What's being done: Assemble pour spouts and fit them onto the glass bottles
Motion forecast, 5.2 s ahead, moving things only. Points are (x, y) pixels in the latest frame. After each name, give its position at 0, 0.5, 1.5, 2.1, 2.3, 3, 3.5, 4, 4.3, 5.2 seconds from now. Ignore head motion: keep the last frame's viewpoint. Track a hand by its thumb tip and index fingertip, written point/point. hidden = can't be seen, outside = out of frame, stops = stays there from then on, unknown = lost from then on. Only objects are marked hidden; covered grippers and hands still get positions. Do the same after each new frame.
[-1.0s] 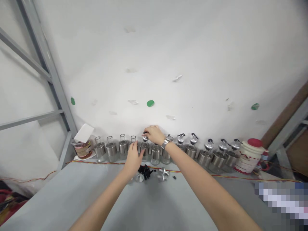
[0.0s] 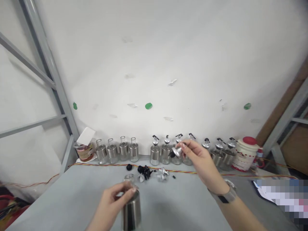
glass bottle with steel sleeve: (131, 207) (110, 179) stops
pour spout with black lever and stopper: (177, 151) (166, 169) (156, 187) (154, 187) (155, 186) (158, 182) (155, 188) (154, 187) (157, 191) (156, 190)
left hand: (135, 190)/(137, 190) (111, 170)/(106, 165) (156, 190)/(154, 191) (155, 191)/(150, 194) (153, 190)/(151, 196) (153, 193)/(150, 191) (153, 193)/(155, 196) (149, 191)/(152, 188) (153, 196)/(155, 193) (156, 194)/(153, 198)
right hand: (183, 144)/(180, 145) (169, 160)/(168, 166) (156, 192)/(158, 202) (158, 190)/(164, 203) (160, 190)/(164, 203) (164, 184)/(169, 197) (161, 194)/(163, 206) (159, 203)/(155, 198) (160, 199)/(157, 204) (165, 200)/(157, 201)

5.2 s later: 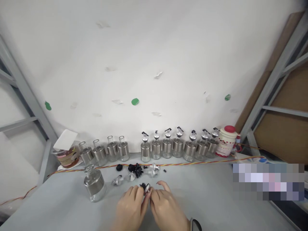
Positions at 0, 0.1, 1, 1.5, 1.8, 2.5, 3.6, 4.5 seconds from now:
glass bottle with steel sleeve: (94, 184) (94, 184) (94, 184) (94, 184) (94, 184) (94, 184) (97, 192) (150, 197)
pour spout with black lever and stopper: (146, 189) (147, 189) (146, 186) (146, 187) (146, 188) (148, 186) (156, 170) (148, 178)
left hand: (146, 193)/(144, 198) (146, 193)/(144, 199) (145, 189)/(145, 194) (145, 194)/(146, 194) (147, 195)/(146, 195) (145, 192)/(139, 196) (103, 176)/(100, 178) (155, 192)/(154, 179)
right hand: (155, 197)/(148, 200) (155, 199)/(148, 202) (154, 195)/(147, 189) (151, 184)/(151, 200) (151, 186)/(149, 201) (153, 182)/(159, 202) (160, 173)/(156, 165) (146, 170)/(144, 175)

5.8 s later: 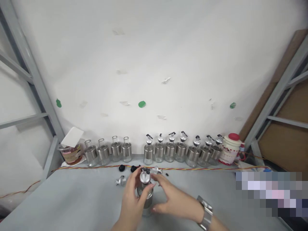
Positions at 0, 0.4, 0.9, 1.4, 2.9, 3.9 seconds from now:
glass bottle with steel sleeve: (146, 198) (149, 198) (148, 201) (144, 201) (145, 211) (146, 215)
pour spout with black lever and stopper: (145, 176) (147, 180) (147, 180) (143, 177) (143, 188) (146, 188)
left hand: (149, 185)/(141, 171) (148, 185)/(144, 174) (148, 184)/(144, 175) (146, 182)/(141, 172) (147, 200)/(152, 182) (152, 192)/(152, 183)
right hand: (155, 211)/(149, 174) (144, 204)/(139, 182) (145, 203)/(139, 184) (140, 202)/(134, 179) (156, 215)/(153, 174) (138, 216)/(133, 187)

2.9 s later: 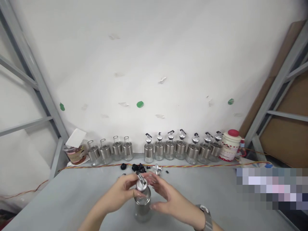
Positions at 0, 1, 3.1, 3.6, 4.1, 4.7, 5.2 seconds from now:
glass bottle with steel sleeve: (142, 204) (144, 208) hidden hidden (152, 206) (157, 215) (158, 215)
pour spout with black lever and stopper: (141, 184) (143, 182) (141, 179) (134, 183) (136, 175) (132, 190) (136, 199)
left hand: (145, 194)/(150, 178) (150, 187)/(150, 179) (149, 185)/(148, 173) (141, 187)/(140, 180) (133, 193)/(125, 169) (137, 180)/(146, 186) (149, 188)/(162, 184)
right hand: (153, 208)/(151, 171) (136, 208)/(131, 182) unknown

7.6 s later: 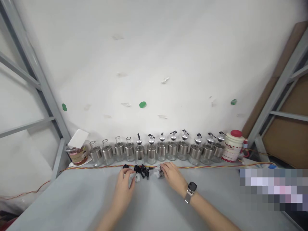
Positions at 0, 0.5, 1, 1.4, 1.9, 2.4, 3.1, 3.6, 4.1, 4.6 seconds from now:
silver spout top: (157, 173) (156, 177) (161, 191) (166, 182) (162, 192) (161, 190) (161, 193) (162, 196) (159, 194) (158, 199)
black ribbed stopper: (126, 167) (126, 167) (125, 167) (136, 167) (156, 184) (155, 188) (156, 192) (158, 197) hidden hidden
left hand: (134, 177)/(136, 173) (131, 184)/(138, 173) (127, 162)/(125, 159) (134, 163)/(136, 163) (153, 180)/(155, 180) (153, 182)/(154, 192) (154, 188)/(156, 188) (157, 194)/(159, 192) (155, 181)/(156, 199) (157, 200)/(156, 195)
right hand: (164, 168)/(159, 165) (158, 181)/(154, 174) (166, 196)/(158, 188) (166, 187)/(161, 181) (159, 199)/(163, 196) (162, 198)/(160, 200) (162, 195)/(165, 208) (163, 199)/(167, 211) (160, 194)/(161, 202) (165, 203)/(158, 204)

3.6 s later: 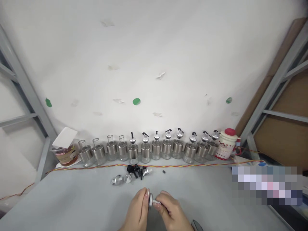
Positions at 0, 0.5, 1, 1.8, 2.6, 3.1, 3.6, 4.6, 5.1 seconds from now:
silver spout top: (153, 201) (149, 198) (148, 205) (150, 202) (153, 189) (154, 196) (155, 200) (155, 198) (149, 192)
black ribbed stopper: (149, 200) hidden hidden (143, 202) (151, 183) (153, 191) (154, 193) (159, 206) (148, 186)
left hand: (148, 196)/(151, 193) (147, 183)/(148, 201) (149, 201)/(149, 196) (142, 180)/(147, 203) (138, 180)/(151, 198) (150, 188)/(152, 201) (153, 195)/(152, 203) (153, 196)/(157, 201) (146, 181)/(149, 198)
right hand: (155, 202)/(159, 214) (152, 197)/(153, 204) (157, 206)/(150, 206) (159, 208)/(149, 199) (155, 192)/(153, 202) (155, 196)/(152, 203) (162, 189)/(148, 187) (161, 193)/(151, 194) (154, 193)/(149, 201)

